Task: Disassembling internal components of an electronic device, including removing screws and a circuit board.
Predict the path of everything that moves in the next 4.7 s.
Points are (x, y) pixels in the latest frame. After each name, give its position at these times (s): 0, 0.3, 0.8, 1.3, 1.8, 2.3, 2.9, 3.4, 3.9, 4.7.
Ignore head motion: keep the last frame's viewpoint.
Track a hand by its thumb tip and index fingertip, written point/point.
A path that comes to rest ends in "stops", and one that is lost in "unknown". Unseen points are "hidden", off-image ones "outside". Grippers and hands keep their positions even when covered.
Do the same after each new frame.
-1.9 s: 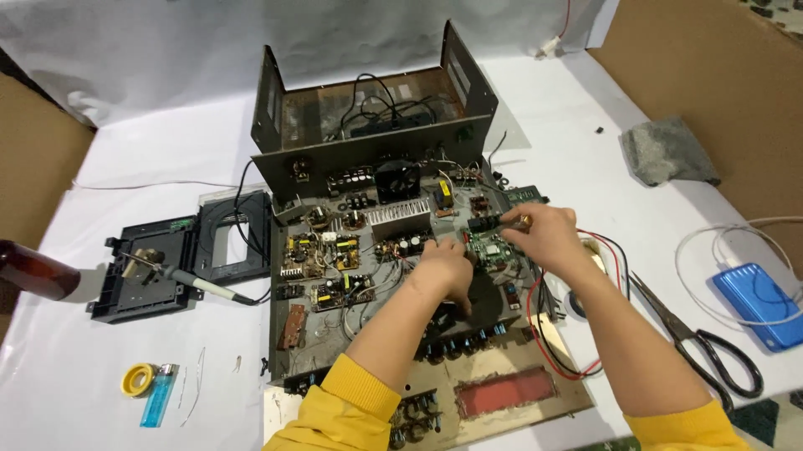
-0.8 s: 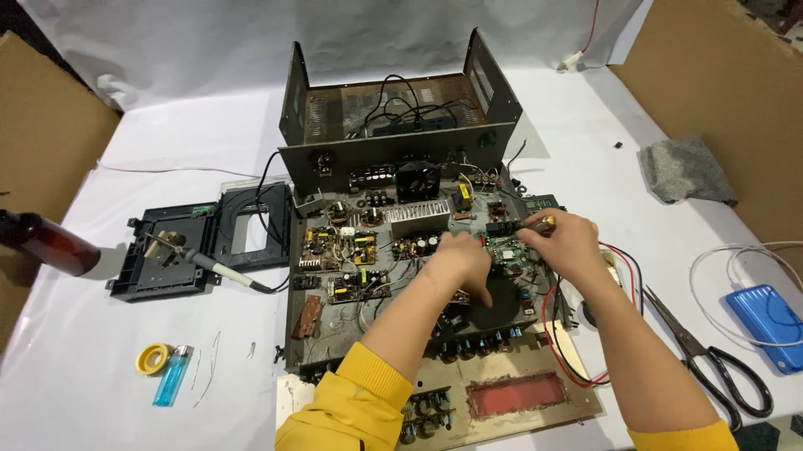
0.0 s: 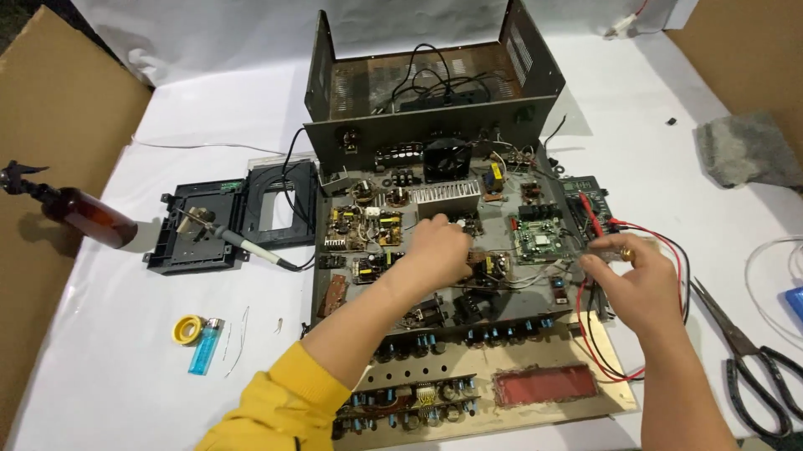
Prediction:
screwdriver with clear handle and gold cap: (611, 256) (619, 273) (622, 274) (597, 262) (554, 261) (557, 261) (547, 270) (547, 272) (552, 270) (557, 268)
left hand: (472, 275)/(453, 260) (488, 282)/(471, 260) (492, 278)/(471, 266) (469, 256)/(475, 269) (474, 267)/(478, 267) (477, 275)/(475, 281) (477, 275)/(477, 285) (475, 282)/(470, 291) (474, 288)/(467, 290) (467, 289)/(472, 296)
right hand: (586, 258)/(591, 247) (594, 275)/(602, 270) (601, 277)/(610, 270) (582, 260)/(572, 255) (545, 260)/(540, 258) (507, 285)/(508, 284) (499, 284)/(511, 295) (503, 287)/(515, 301) (504, 296)/(518, 303) (512, 292)/(519, 301)

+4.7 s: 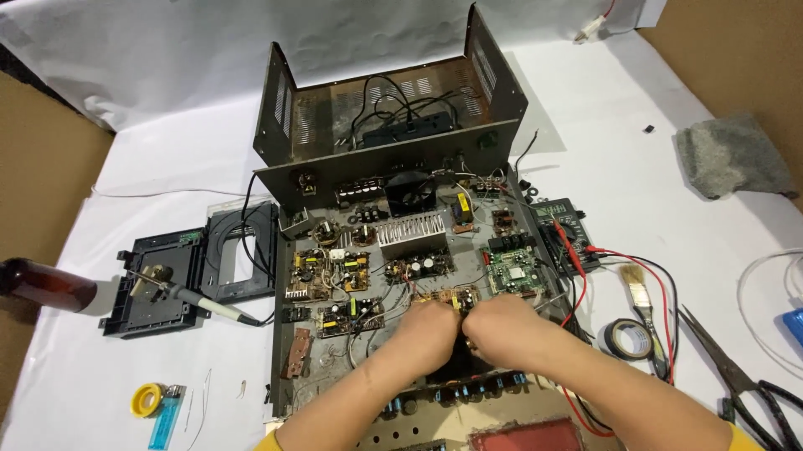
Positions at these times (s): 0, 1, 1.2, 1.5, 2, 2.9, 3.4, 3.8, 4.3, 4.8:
screwdriver with clear handle and gold cap: (534, 309) (529, 321) (532, 322) (533, 322) (543, 315) (616, 325) (601, 336) (567, 290) (457, 233) (438, 237)
left hand: (439, 340)/(444, 348) (432, 339)/(447, 345) (434, 337)/(443, 349) (438, 340)/(444, 350) (436, 340)/(446, 351) (454, 322)/(435, 317) (433, 311)/(415, 302) (373, 265)/(390, 264) (398, 246)/(400, 239) (391, 235)/(398, 237)
right hand: (489, 338)/(496, 349) (477, 342)/(483, 350) (479, 349)/(488, 353) (478, 346)/(490, 351) (485, 346)/(494, 349) (613, 327)/(610, 338) (602, 338)/(594, 333) (551, 288)/(551, 293) (430, 228)/(431, 234) (416, 239)/(424, 237)

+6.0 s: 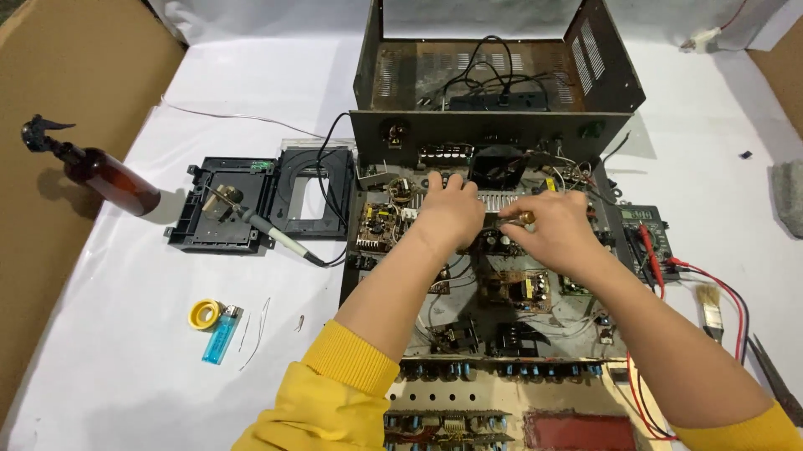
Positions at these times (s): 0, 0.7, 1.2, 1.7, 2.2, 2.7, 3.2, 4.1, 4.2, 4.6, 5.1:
screwdriver with clear handle and gold cap: (518, 218) (498, 215) (524, 215) (529, 213) (526, 211) (529, 212) (562, 220) (557, 222) (554, 228) (541, 226) (556, 226)
left hand: (463, 216)/(466, 217) (457, 219)/(468, 213) (462, 219)/(465, 218) (464, 221)/(465, 217) (463, 219)/(474, 209) (464, 218)/(469, 212) (489, 222)/(487, 218) (497, 222)/(495, 227) (496, 223)/(494, 226) stops
right hand: (503, 226)/(503, 217) (490, 222)/(496, 217) (514, 220)/(518, 215) (514, 216)/(532, 214) (517, 218)/(527, 214) (519, 222)/(528, 214) (553, 229)/(554, 221) (545, 229)/(555, 224) (544, 238)/(549, 229) (535, 235)/(540, 226) (540, 233)/(549, 225)

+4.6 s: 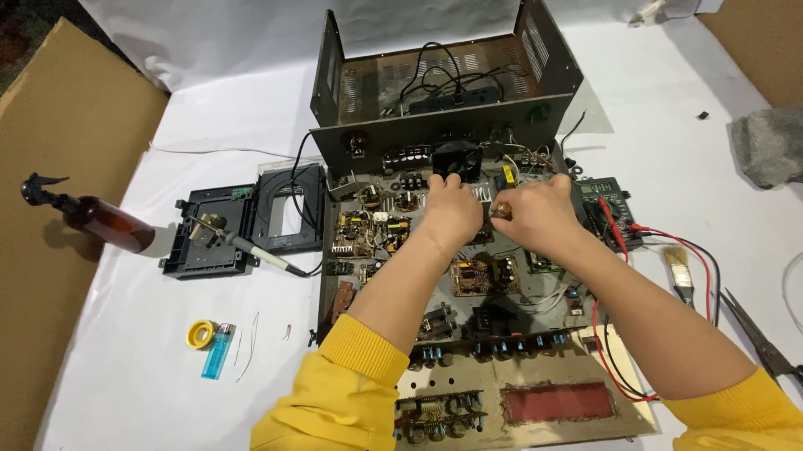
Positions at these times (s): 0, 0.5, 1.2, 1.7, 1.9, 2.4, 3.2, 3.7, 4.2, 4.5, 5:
screwdriver with clear handle and gold cap: (499, 210) (511, 208) (488, 224) (523, 236) (533, 241) (593, 275) (685, 289) (671, 253) (596, 171) (582, 170) (571, 170)
left hand: (460, 216)/(462, 215) (460, 219)/(461, 216) (461, 219)/(462, 215) (454, 220)/(456, 216) (455, 218)/(456, 216) (452, 262)/(453, 277) (479, 263)/(478, 280) (524, 280)/(488, 262) (526, 188)/(529, 191) (528, 201)/(524, 207) (524, 209)/(519, 215)
right hand: (495, 220)/(499, 211) (497, 217)/(506, 209) (491, 228)/(493, 224) (508, 243)/(513, 232) (519, 248)/(520, 237) (565, 286)/(565, 275) (658, 292)/(668, 282) (639, 258)/(646, 246) (580, 175)/(581, 173) (571, 173)/(573, 168) (567, 178)/(566, 170)

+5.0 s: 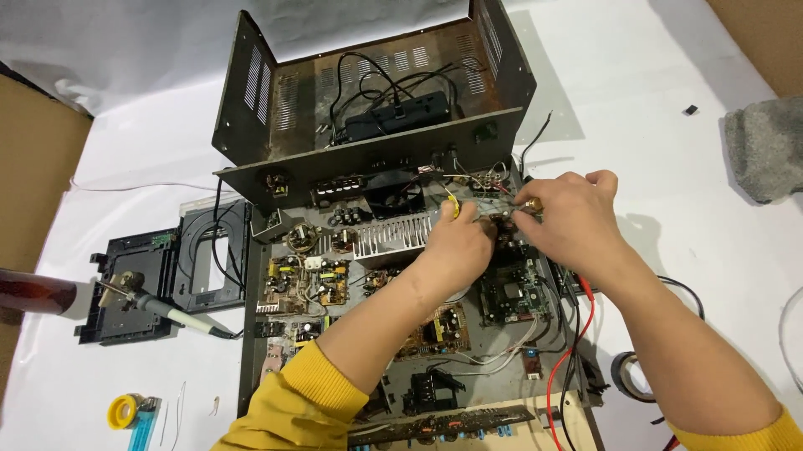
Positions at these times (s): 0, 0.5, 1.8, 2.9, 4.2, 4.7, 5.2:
screwdriver with clear handle and gold cap: (526, 207) (530, 192) (524, 206) (528, 218) (514, 221) (513, 212) (553, 219)
left hand: (479, 247)/(475, 252) (481, 243)/(477, 243) (481, 244)/(483, 237) (487, 239)/(490, 233) (481, 279)/(471, 282) (475, 292)/(470, 289) (419, 239)/(414, 241)
right hand: (522, 217)/(521, 206) (515, 204)/(531, 197) (511, 216)/(522, 207) (525, 232)/(522, 218) (514, 234)/(517, 219) (506, 226)/(520, 213) (537, 227)/(540, 208)

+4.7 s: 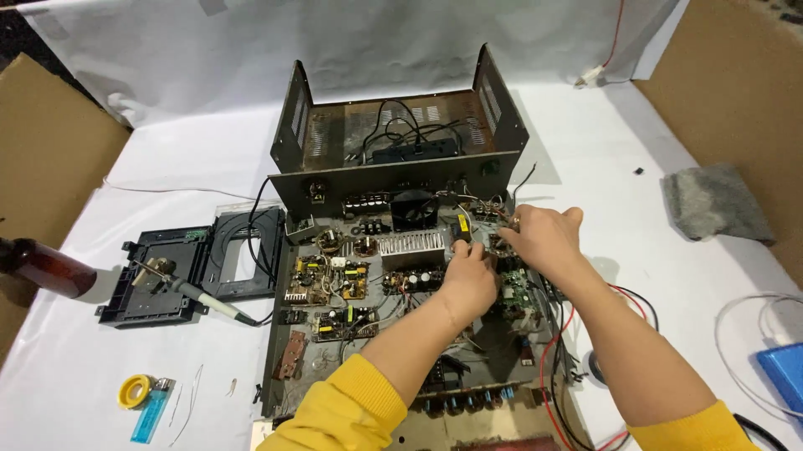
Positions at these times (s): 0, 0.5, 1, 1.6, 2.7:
screwdriver with clear handle and gold cap: (511, 223) (544, 223) (508, 224) (492, 211) (506, 211)
left hand: (478, 288)/(473, 288) (437, 237)/(431, 241) (465, 239)/(455, 234) (455, 234)/(455, 238) (453, 234)/(454, 237)
right hand: (505, 233)/(516, 225) (532, 229)/(534, 216) (500, 230)/(503, 221) (485, 216)/(494, 212) (495, 217)/(504, 212)

